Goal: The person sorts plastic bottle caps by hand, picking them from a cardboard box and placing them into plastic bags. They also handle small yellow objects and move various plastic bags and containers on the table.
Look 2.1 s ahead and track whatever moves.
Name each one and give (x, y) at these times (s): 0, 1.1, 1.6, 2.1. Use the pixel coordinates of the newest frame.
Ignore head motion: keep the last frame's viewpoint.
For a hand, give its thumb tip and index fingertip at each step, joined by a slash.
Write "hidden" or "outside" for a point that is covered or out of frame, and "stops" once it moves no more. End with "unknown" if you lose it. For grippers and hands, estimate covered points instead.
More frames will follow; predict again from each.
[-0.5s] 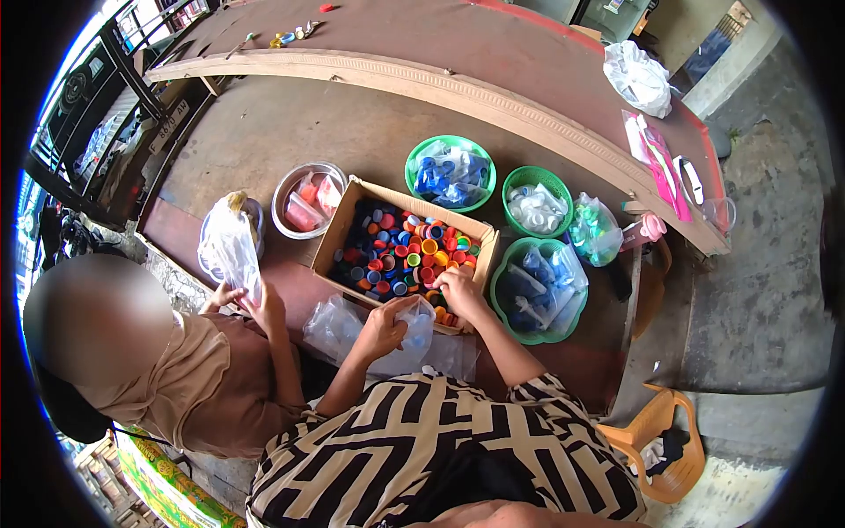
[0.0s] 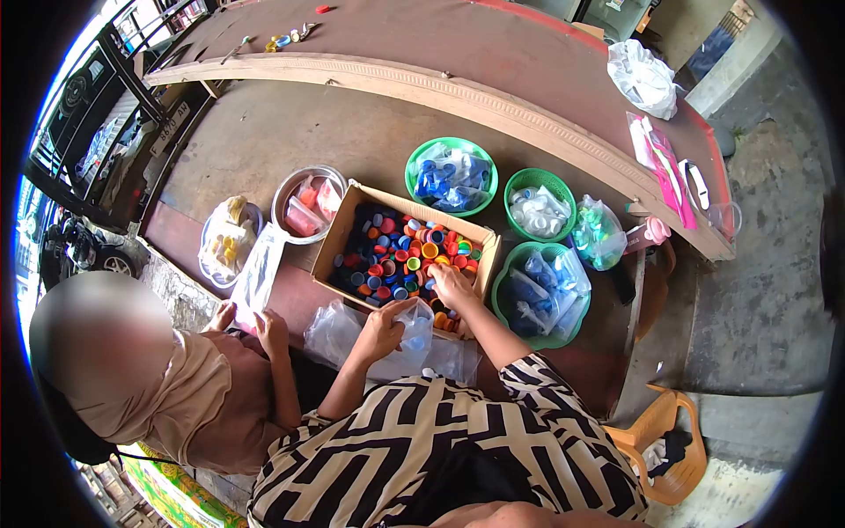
right hand: (436, 277)/(432, 270) (447, 289)/(456, 276) (439, 292)/(444, 274) (421, 331)/(421, 325)

